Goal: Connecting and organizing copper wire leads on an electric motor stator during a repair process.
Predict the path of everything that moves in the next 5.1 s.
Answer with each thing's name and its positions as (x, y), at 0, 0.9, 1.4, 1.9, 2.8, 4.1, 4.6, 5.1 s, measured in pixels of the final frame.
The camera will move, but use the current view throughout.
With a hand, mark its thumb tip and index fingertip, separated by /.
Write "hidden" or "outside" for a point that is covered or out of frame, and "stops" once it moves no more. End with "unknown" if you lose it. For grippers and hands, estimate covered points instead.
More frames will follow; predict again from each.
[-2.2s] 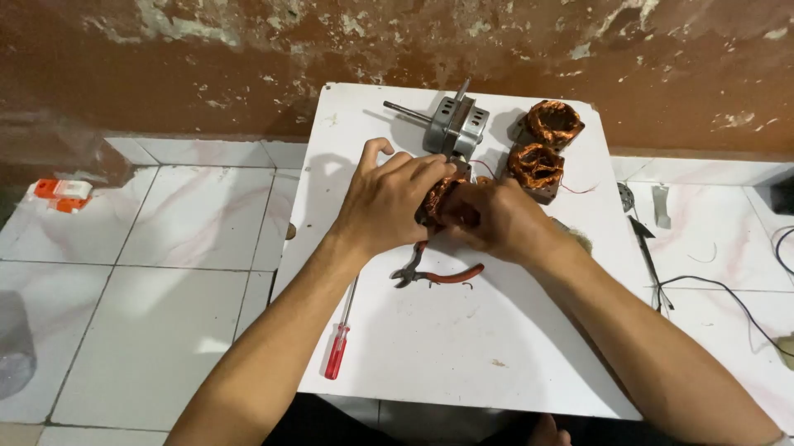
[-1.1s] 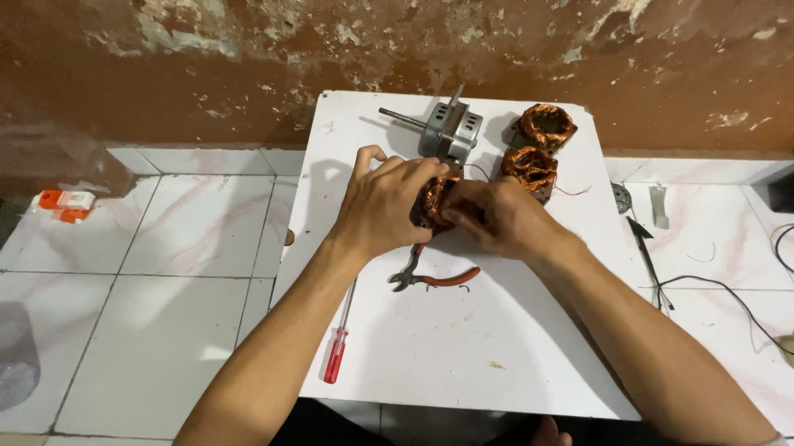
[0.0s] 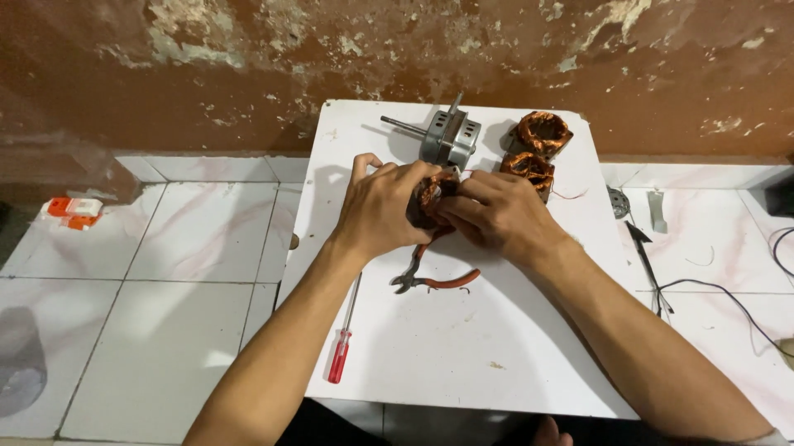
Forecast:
left hand: (425, 224)/(438, 172) (427, 225)/(438, 172) (424, 224)/(438, 173) (424, 231)/(436, 176) (426, 235)/(432, 175) (418, 193)/(429, 187) (416, 193)/(429, 187) (410, 200)/(420, 198)
right hand: (444, 206)/(445, 207) (442, 203)/(443, 206) (437, 203)/(449, 202) (436, 210)/(439, 206) (452, 201)/(446, 193) (439, 210)/(435, 193) (438, 205)/(435, 192) (439, 208)/(437, 200)

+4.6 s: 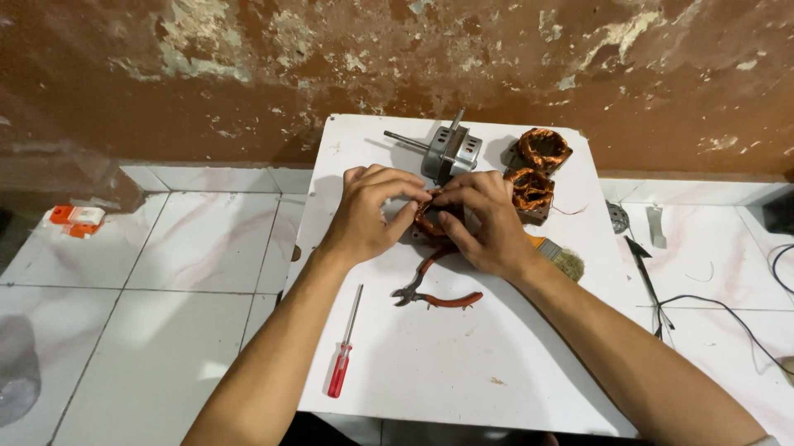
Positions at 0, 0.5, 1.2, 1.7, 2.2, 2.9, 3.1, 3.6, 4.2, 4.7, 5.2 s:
left hand: (416, 205)/(429, 199) (410, 212)/(421, 210) (411, 206)/(416, 206) (419, 212)/(425, 205) (419, 212)/(423, 205) (423, 211)/(424, 207) (420, 211)/(424, 207) (419, 213)/(421, 209) (422, 216)/(423, 214) (424, 204)/(428, 202) (422, 205)/(423, 208)

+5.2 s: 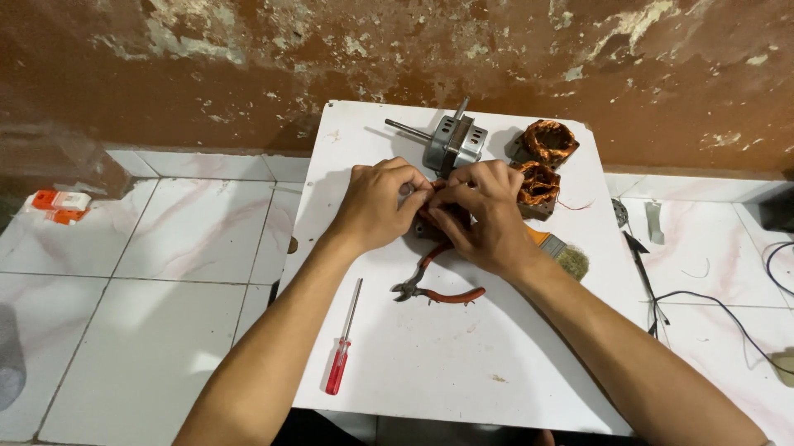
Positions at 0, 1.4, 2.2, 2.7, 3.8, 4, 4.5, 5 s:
left hand: (426, 195)/(428, 197) (430, 199)/(429, 202) (430, 206)/(430, 204) (421, 203)/(426, 203) (429, 212)/(430, 207) (429, 215)/(432, 208) (419, 199)/(434, 191) (416, 200)/(434, 197)
right hand: (429, 210)/(435, 205) (442, 207)/(444, 204) (446, 218)/(448, 216) (439, 210)/(440, 201) (441, 208)/(443, 209) stops

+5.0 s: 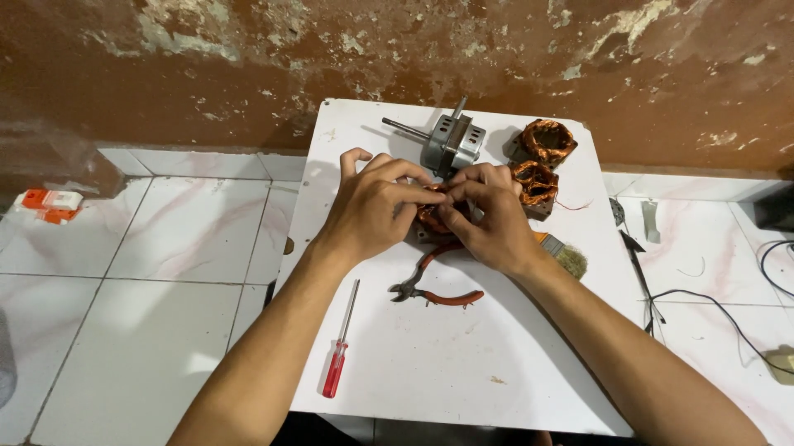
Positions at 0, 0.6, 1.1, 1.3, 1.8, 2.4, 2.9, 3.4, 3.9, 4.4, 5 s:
left hand: (414, 199)/(432, 196) (407, 199)/(431, 202) (416, 202)/(431, 198) (425, 206)/(432, 200) (430, 205)/(429, 202) (435, 205)/(428, 202) (427, 211)/(428, 208) (419, 200)/(420, 197) (446, 249)/(426, 167) (442, 247)/(439, 184) (430, 235)/(435, 180)
right hand: (444, 210)/(447, 212) (438, 209)/(443, 214) (444, 211)/(443, 213) (442, 209)/(443, 211) (443, 216)/(443, 212) (439, 215)/(443, 213) (436, 207)/(441, 201) (444, 208)/(440, 196) (438, 211)/(435, 200) (448, 211)/(451, 215) (434, 217)/(436, 211)

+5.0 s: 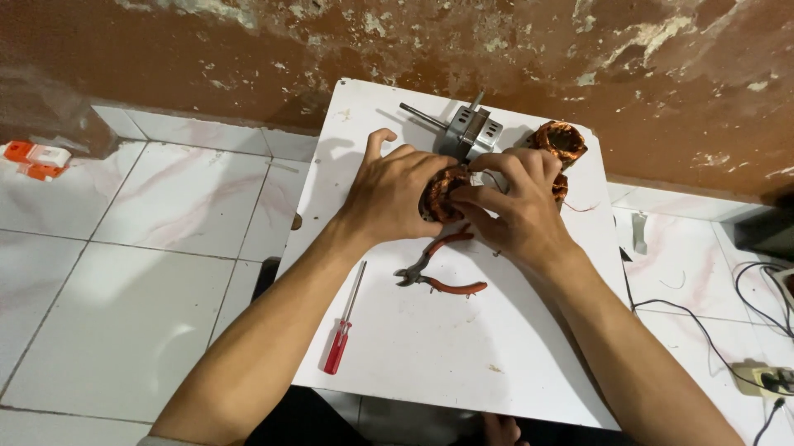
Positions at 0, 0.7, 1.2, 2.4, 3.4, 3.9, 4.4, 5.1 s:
right hand: (450, 200)/(454, 194) (454, 200)/(459, 197) (446, 206)/(452, 203) (447, 203)/(450, 195) (450, 195)/(452, 191) (459, 194)/(461, 178) (448, 200)/(450, 192) (464, 205)/(463, 195)

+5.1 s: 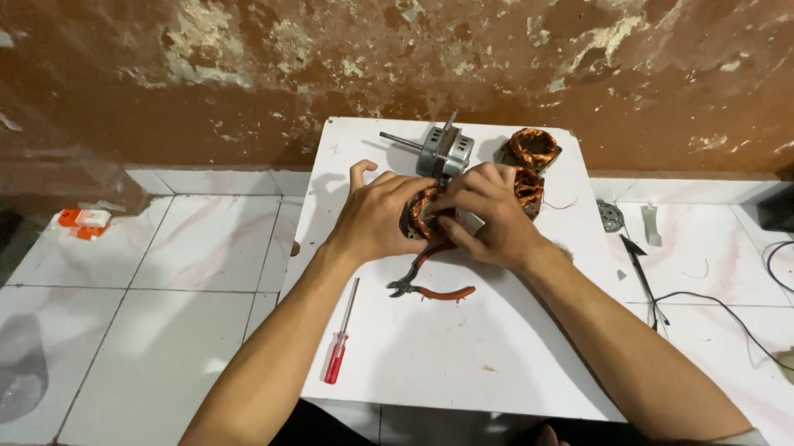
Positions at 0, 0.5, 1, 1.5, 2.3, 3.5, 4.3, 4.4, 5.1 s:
left hand: (423, 237)/(433, 184) (425, 238)/(432, 184) (425, 237)/(431, 182) (428, 242)/(433, 186) (433, 245)/(416, 189) (421, 240)/(415, 216) (417, 213)/(417, 217) stops

